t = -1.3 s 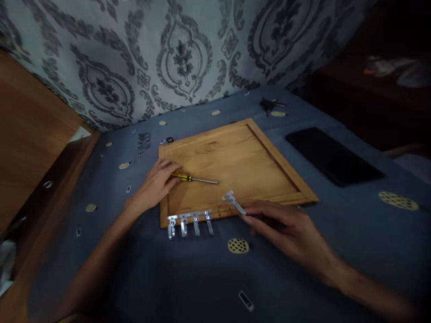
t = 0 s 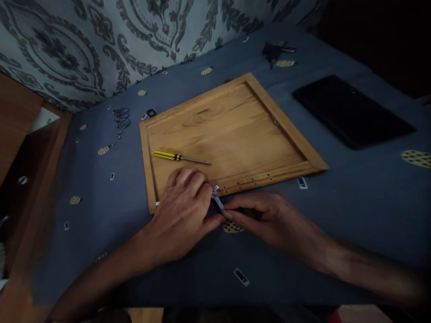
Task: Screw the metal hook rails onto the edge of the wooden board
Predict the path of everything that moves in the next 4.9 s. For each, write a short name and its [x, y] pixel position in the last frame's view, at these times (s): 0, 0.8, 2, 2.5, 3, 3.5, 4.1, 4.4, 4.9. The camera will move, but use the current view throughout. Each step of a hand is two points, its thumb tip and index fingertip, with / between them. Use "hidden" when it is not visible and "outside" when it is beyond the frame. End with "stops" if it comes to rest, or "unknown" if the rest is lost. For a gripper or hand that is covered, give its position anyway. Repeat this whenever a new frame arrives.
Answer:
left hand: [223, 211]/[213, 191] [220, 210]/[211, 193] [218, 209]/[210, 195] [218, 210]/[211, 194] [218, 209]/[212, 195] [219, 210]/[211, 197] [219, 210]/[212, 198] [199, 189]/[198, 178] [192, 192]/[206, 195]
right hand: [223, 210]/[225, 223] [234, 201]/[217, 199] [237, 207]/[214, 204] [233, 204]/[216, 205] [235, 205]/[216, 204] [246, 206]/[219, 195] [244, 208]/[216, 201] [249, 204]/[218, 202] [252, 202]/[217, 201]

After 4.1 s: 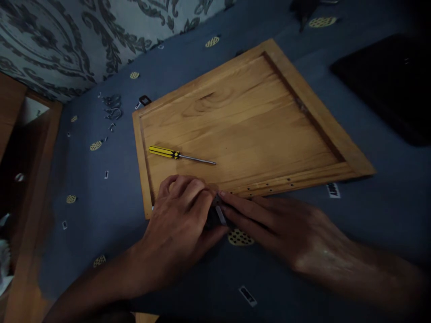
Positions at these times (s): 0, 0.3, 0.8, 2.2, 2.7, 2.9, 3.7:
left hand: [223, 218]/[214, 205] [198, 202]/[197, 185] [190, 200]/[208, 203] [194, 200]/[204, 210] [193, 202]/[205, 213] [191, 202]/[203, 212] [153, 173]/[173, 167]
right hand: [254, 222]/[220, 209] [261, 217]/[222, 210] [264, 213]/[220, 209] [261, 219]/[222, 210] [261, 219]/[222, 210] [260, 220]/[221, 209] [260, 215]/[221, 210]

